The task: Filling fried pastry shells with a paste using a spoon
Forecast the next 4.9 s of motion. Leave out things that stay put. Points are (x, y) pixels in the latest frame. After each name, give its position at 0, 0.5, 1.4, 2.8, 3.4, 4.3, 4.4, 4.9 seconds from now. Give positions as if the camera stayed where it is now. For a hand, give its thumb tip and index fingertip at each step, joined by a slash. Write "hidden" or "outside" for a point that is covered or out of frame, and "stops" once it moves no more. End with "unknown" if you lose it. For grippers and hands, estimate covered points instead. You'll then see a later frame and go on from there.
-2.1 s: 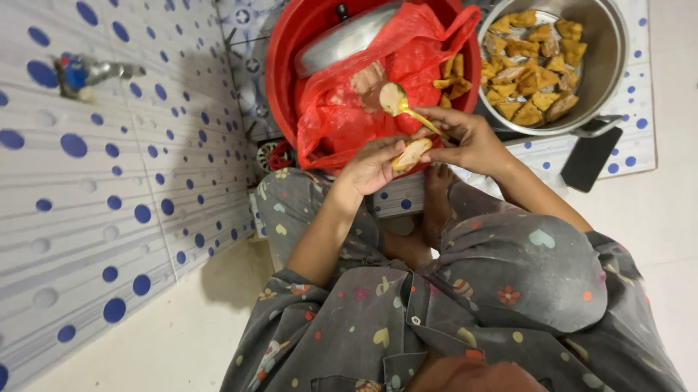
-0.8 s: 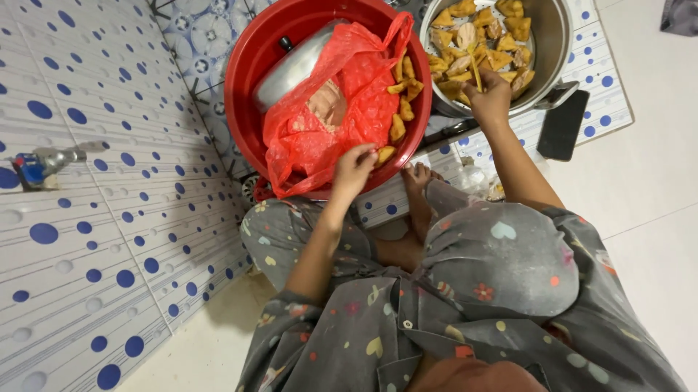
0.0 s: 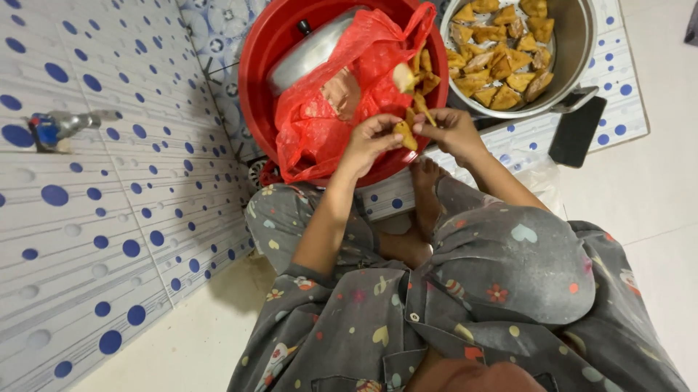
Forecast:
gold spoon: (416, 96) (398, 100) (380, 110) (359, 101) (367, 112) (358, 129) (359, 129) (377, 106)
fried pastry shell: (406, 135) (396, 127) (375, 142) (333, 157) (334, 132) (339, 127) (337, 125) (303, 116)
left hand: (401, 136)/(399, 120) (405, 138)/(391, 111) (373, 145)/(367, 129) (328, 163)/(321, 148) (326, 133)/(323, 127) (318, 130)/(324, 126) (315, 131)/(323, 126) (288, 124)/(282, 108)
right hand: (417, 130)/(420, 120) (404, 126)/(407, 127) (387, 138)/(388, 130) (371, 102)/(366, 101) (394, 121)/(390, 114) (393, 136)/(380, 132) (395, 137)/(381, 131) (407, 122)/(397, 112)

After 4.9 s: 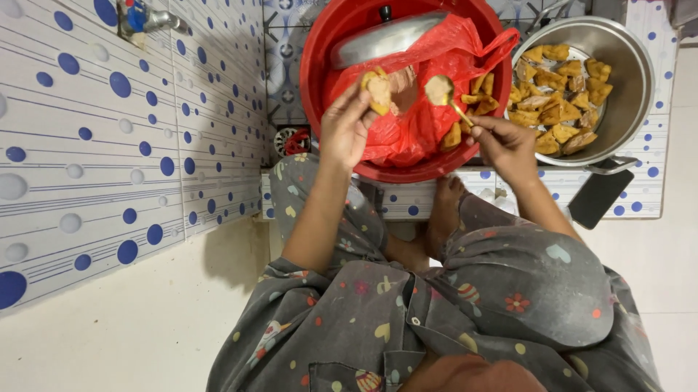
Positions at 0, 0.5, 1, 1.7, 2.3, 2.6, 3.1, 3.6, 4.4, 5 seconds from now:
gold spoon: (454, 106) (428, 126) (431, 116) (404, 75) (414, 99) (423, 103) (427, 101) (423, 115) (441, 106) (435, 113)
fried pastry shell: (377, 91) (396, 107) (400, 106) (374, 101) (366, 106) (368, 107) (378, 111) (398, 109) (386, 97) (409, 126)
left hand: (364, 94)/(362, 76) (393, 115)/(384, 87) (393, 107)/(387, 84) (367, 105)/(366, 85) (359, 111)/(357, 92) (360, 111)/(357, 94) (371, 109)/(369, 99) (384, 99)/(390, 98) (373, 98)/(375, 80) (402, 128)/(403, 111)
right hand: (477, 130)/(471, 117) (464, 142)/(455, 135) (466, 133)/(458, 125) (421, 88)/(418, 75) (428, 96)/(434, 95) (445, 100)/(438, 102) (452, 117)/(449, 110) (451, 131)/(439, 123) (468, 127)/(463, 119) (470, 130)/(462, 124)

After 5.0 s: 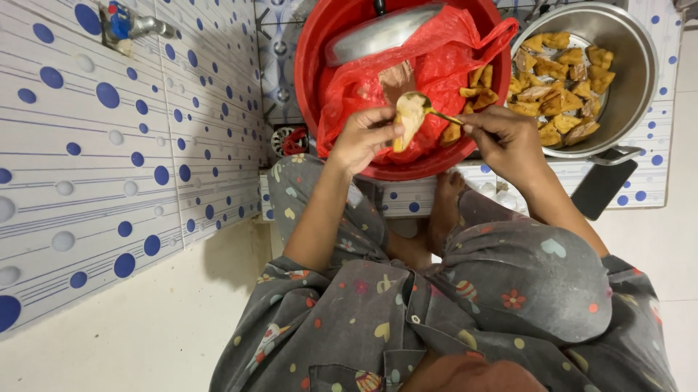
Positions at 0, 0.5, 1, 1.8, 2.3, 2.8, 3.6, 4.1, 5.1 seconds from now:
gold spoon: (433, 112) (446, 104) (554, 63) (567, 54) (526, 77) (454, 95) (438, 99) (433, 97) (412, 102)
fried pastry shell: (407, 125) (435, 141) (553, 83) (527, 48) stops
fried pastry shell: (450, 134) (450, 134) (450, 134) (450, 134) (451, 119) (437, 126) (424, 130) (425, 126) (395, 145)
left hand: (400, 127)/(401, 110) (427, 134)/(434, 114) (438, 138)/(449, 125) (450, 130)/(452, 122) (452, 130)/(450, 118) (425, 128)/(430, 112) (426, 139)/(428, 113) (419, 136)/(421, 111) (387, 145)/(388, 136)
right hand: (470, 127)/(461, 122) (449, 159)/(461, 83) (534, 103)/(554, 72) (547, 81)/(563, 66) (504, 97)/(511, 89) (446, 127)/(453, 121) (430, 137)/(436, 121) (435, 130)/(437, 124) (425, 121)/(421, 117)

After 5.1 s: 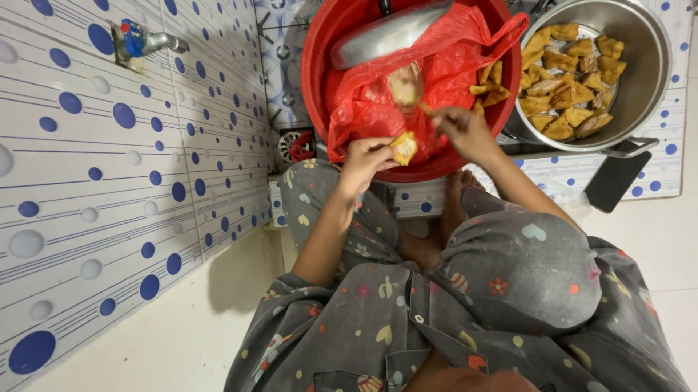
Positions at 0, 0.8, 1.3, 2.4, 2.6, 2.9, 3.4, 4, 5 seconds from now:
gold spoon: (421, 106) (419, 104) (413, 112) (429, 122) (431, 124) (448, 107) (435, 127) (439, 105) (419, 96)
fried pastry shell: (404, 148) (387, 145) (384, 143) (401, 117) (392, 113) (366, 94) (403, 106) (380, 102) (366, 111)
left hand: (397, 150)/(397, 140) (382, 149)/(378, 135) (379, 148)/(374, 135) (384, 119)/(391, 116) (376, 115)/(383, 112) (354, 103)/(357, 96) (402, 122)/(388, 96) (376, 111)/(362, 93) (359, 121)/(352, 104)
right hand: (435, 125)/(430, 121) (436, 108)/(426, 106) (433, 118)/(429, 115) (459, 138)/(447, 132) (463, 139)/(451, 132) (483, 124)/(469, 117) (472, 141)/(463, 137) (466, 114)/(460, 114) (437, 101)/(426, 97)

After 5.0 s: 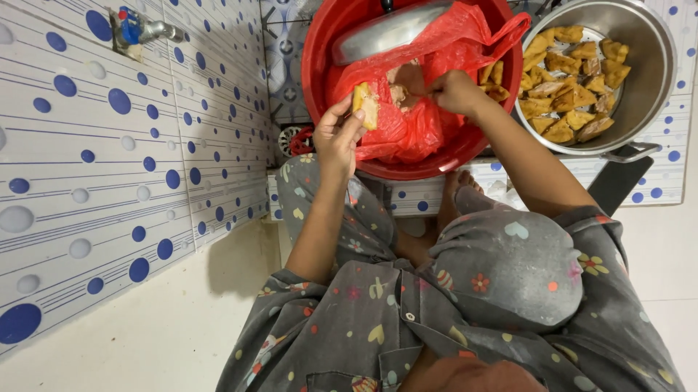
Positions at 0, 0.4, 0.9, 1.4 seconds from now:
gold spoon: (421, 93) (430, 93) (431, 107) (427, 109)
fried pastry shell: (365, 106) (369, 105) (400, 104) (400, 106)
left hand: (359, 115)/(352, 98) (363, 110)/(356, 97) (387, 103)/(386, 100) (385, 102)/(389, 102)
right hand: (439, 98)/(427, 94) (453, 107)/(449, 96) (454, 125)/(450, 116) (458, 124)/(447, 117)

